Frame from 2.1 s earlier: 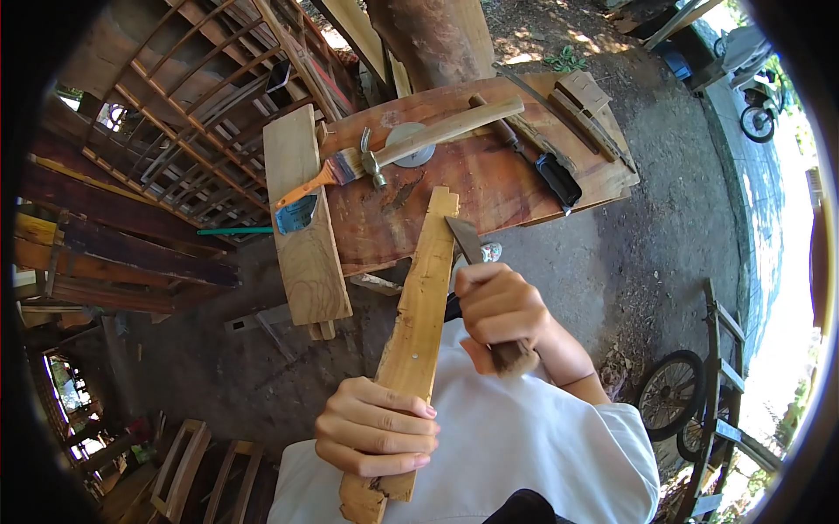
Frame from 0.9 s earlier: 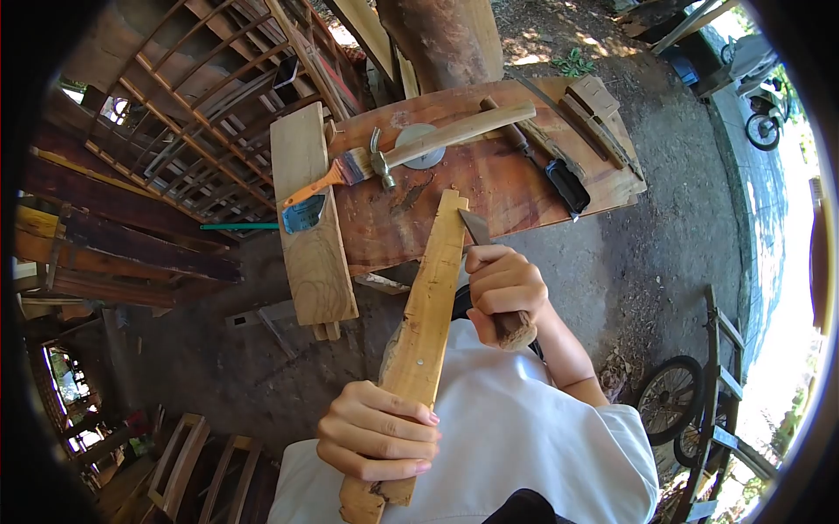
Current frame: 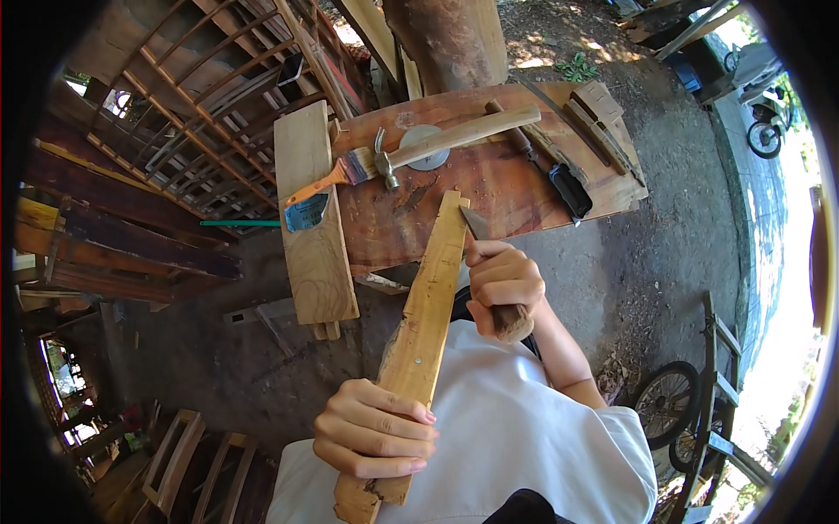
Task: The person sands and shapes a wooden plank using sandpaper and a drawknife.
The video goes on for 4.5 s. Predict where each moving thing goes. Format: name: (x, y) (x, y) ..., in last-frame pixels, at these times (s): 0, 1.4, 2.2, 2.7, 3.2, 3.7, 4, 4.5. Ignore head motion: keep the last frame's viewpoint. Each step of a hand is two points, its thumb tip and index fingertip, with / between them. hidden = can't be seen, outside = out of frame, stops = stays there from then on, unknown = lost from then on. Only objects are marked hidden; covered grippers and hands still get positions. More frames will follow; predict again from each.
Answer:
long yellowish wooden plank: (416, 348) (415, 348) (419, 360) (410, 351) (397, 358) (398, 356) (394, 352) (396, 346)
wooden-handled carving knife: (496, 274) (502, 298) (489, 272) (491, 267) (503, 311) (484, 303) (483, 316) (475, 292)
left hand: (415, 467)/(409, 459) (423, 464)/(415, 460) (426, 469)/(419, 464) (410, 465)/(405, 461) (377, 497)/(382, 487) (379, 507)/(391, 489) (375, 497)/(386, 487) (375, 493)/(386, 482)
right hand: (482, 311)/(507, 319) (481, 323)/(513, 328) (464, 299)/(487, 306) (472, 289)/(495, 299) (490, 357)/(520, 354) (472, 348)/(506, 348) (473, 361)/(509, 358) (460, 334)/(494, 339)

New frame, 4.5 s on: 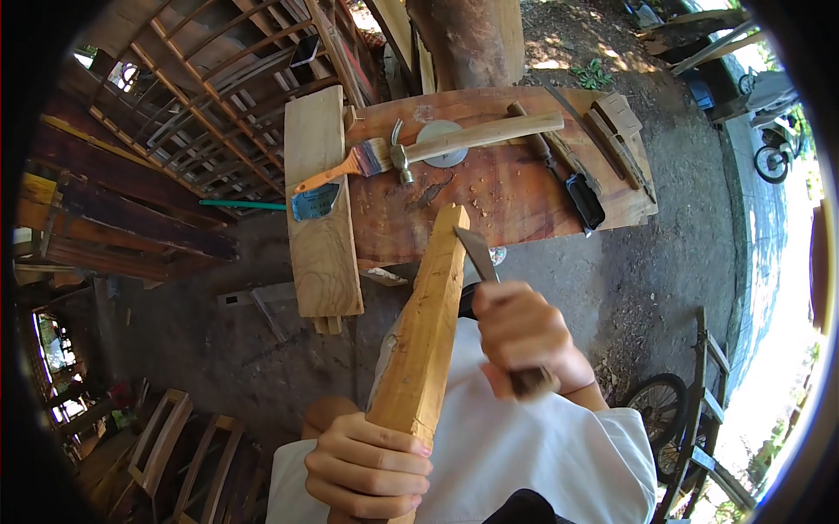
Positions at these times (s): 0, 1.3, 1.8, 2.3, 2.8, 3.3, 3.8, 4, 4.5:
wooden-handled carving knife: (502, 308) (496, 306) (497, 296) (510, 284) (494, 299) (498, 291) (482, 254) (498, 286) (494, 280)
left hand: (397, 508)/(405, 496) (396, 517)/(408, 499) (403, 515)/(411, 497) (399, 511)/(408, 500) (397, 516)/(410, 500) (396, 521)/(412, 504) (414, 512)/(410, 500) (410, 511)/(407, 500) (400, 506)/(399, 498)
right hand: (485, 350)/(517, 355) (479, 346)/(512, 348) (477, 330)/(509, 332) (499, 328)/(525, 333) (481, 333)/(509, 339) (484, 313)/(508, 323) (470, 284)/(496, 292) (485, 313)/(514, 316) (483, 305)/(512, 311)

